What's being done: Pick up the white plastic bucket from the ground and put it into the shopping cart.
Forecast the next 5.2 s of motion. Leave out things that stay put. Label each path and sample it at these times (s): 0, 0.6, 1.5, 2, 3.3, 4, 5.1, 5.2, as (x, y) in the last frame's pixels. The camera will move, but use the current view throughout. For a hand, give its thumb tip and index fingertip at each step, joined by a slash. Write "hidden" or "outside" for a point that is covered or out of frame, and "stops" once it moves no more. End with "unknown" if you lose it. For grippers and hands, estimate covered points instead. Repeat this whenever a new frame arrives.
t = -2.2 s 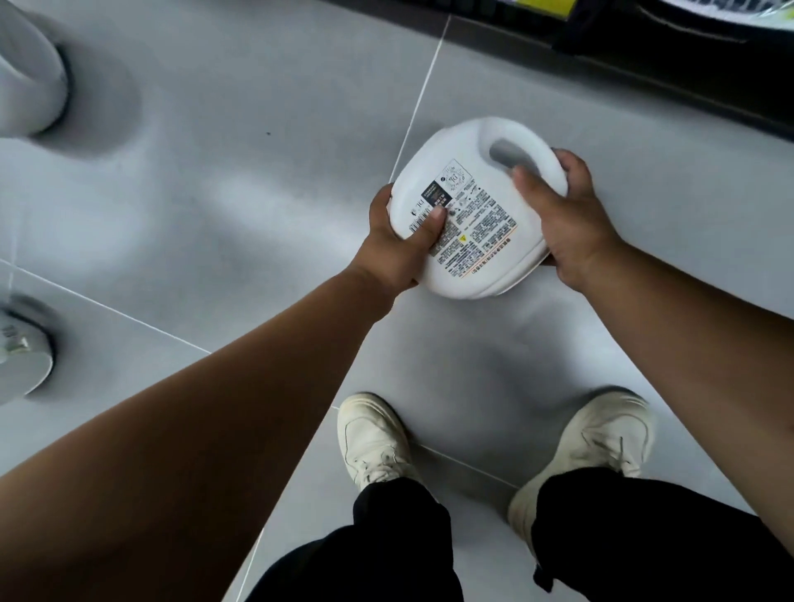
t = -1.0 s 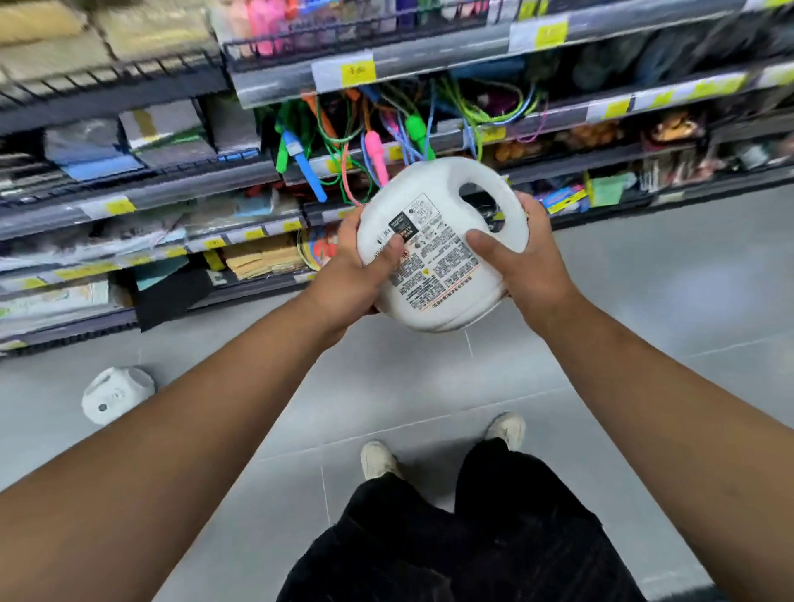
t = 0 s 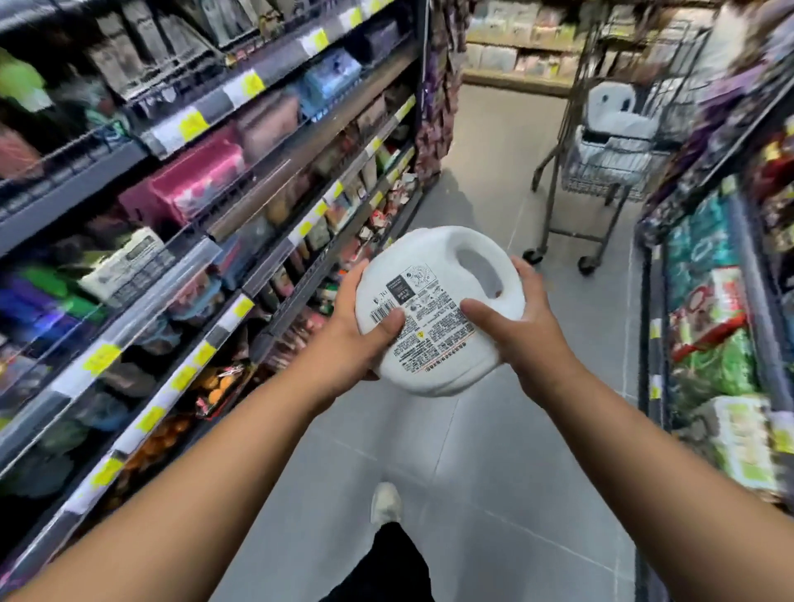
white plastic detergent bucket: (438, 310) (600, 88) (648, 10) (664, 32) (675, 41) outside hidden hidden
left hand: (406, 311)/(373, 260) (576, 81)/(569, 53) (636, 8)/outside (655, 30)/(642, 31) (672, 45)/(671, 37) outside (612, 207)/(712, 170) (593, 268)/(698, 255)
right hand: (460, 305)/(493, 257) (619, 84)/(649, 72) (661, 9)/(679, 16) (672, 28)/(685, 32) (685, 54)/(705, 53) outside (562, 212)/(605, 190) (541, 268)/(575, 269)

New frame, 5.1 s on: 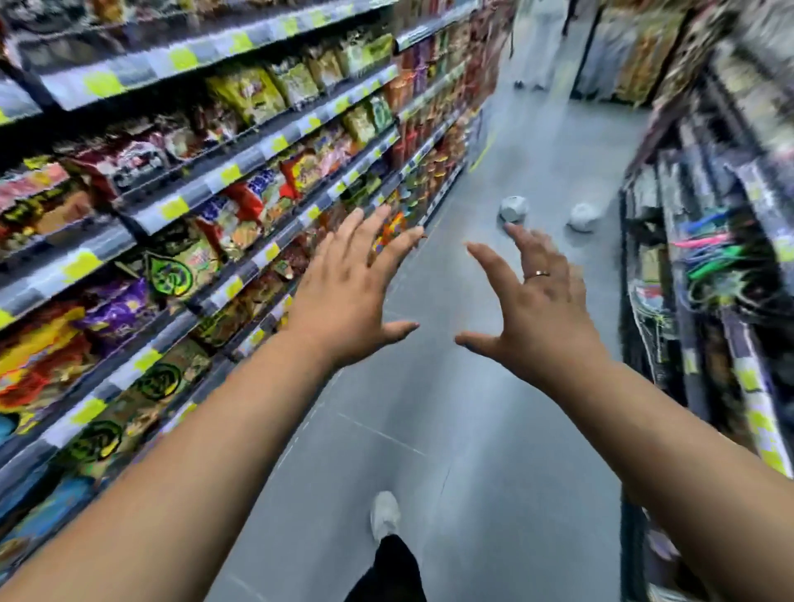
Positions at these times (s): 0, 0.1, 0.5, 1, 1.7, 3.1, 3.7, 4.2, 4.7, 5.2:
white plastic detergent bucket: (512, 210) (512, 210) (512, 210) (512, 210) (512, 210) (512, 208) (523, 185) (559, 116) (593, 89) (583, 128)
left hand: (421, 318)/(416, 218) (450, 279)/(451, 188) (503, 180)/(510, 122) (534, 116)/(531, 81) (523, 86)/(523, 68) (508, 203)/(507, 200) (517, 182)/(518, 176) (554, 108)/(559, 106) (581, 74)/(611, 69) (571, 108)/(615, 107)
right hand: (459, 335)/(476, 239) (482, 294)/(502, 207) (526, 183)/(555, 130) (549, 119)/(565, 84) (542, 88)/(555, 68) (511, 204)/(524, 200) (523, 175)/(536, 176) (561, 104)/(578, 106) (594, 75)/(620, 74) (584, 96)/(606, 108)

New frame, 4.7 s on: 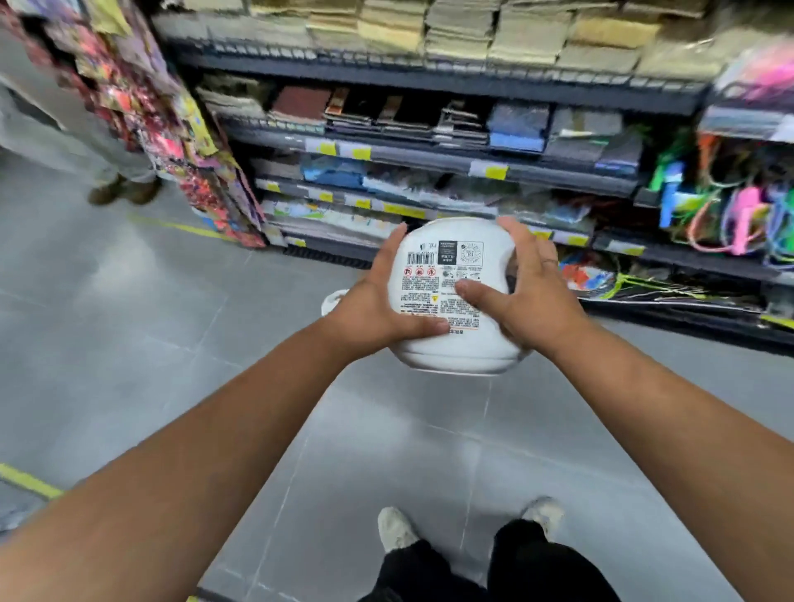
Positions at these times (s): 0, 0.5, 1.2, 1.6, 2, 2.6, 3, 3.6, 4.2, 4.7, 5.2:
white plastic detergent bucket: (457, 295) outside hidden hidden hidden hidden hidden hidden hidden hidden hidden
left hand: (451, 329)/(405, 225) outside unknown
right hand: (455, 285)/(495, 213) outside unknown

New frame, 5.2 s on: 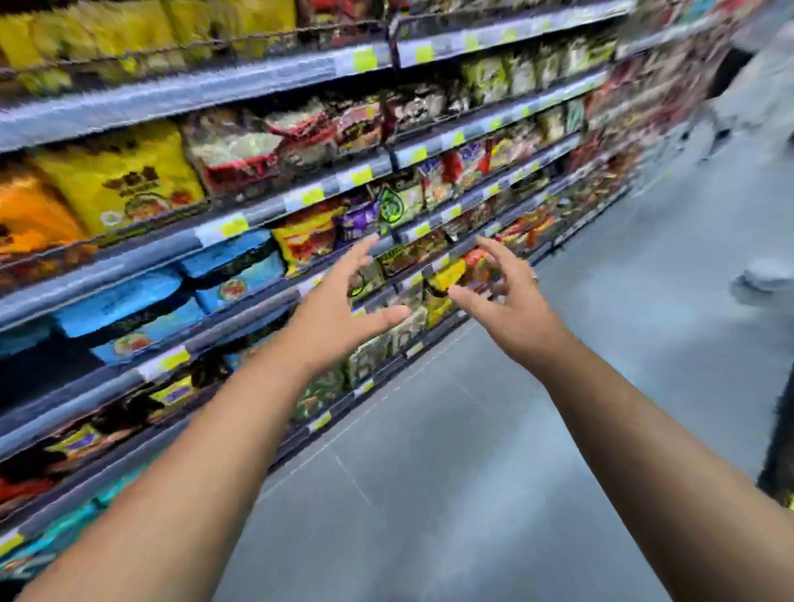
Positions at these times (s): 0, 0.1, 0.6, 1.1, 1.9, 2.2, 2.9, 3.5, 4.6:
white plastic detergent bucket: (767, 276) (767, 276) (767, 276) (767, 276) (767, 276) (767, 276) (767, 276) (772, 276) outside
left hand: (411, 310)/(378, 230) (490, 277)/(464, 201) (686, 166)/(687, 117) outside outside outside outside (771, 258)/(777, 259) outside
right hand: (446, 288)/(469, 238) (522, 262)/(546, 218) (730, 165)/(767, 138) outside outside outside outside (787, 264)/outside outside

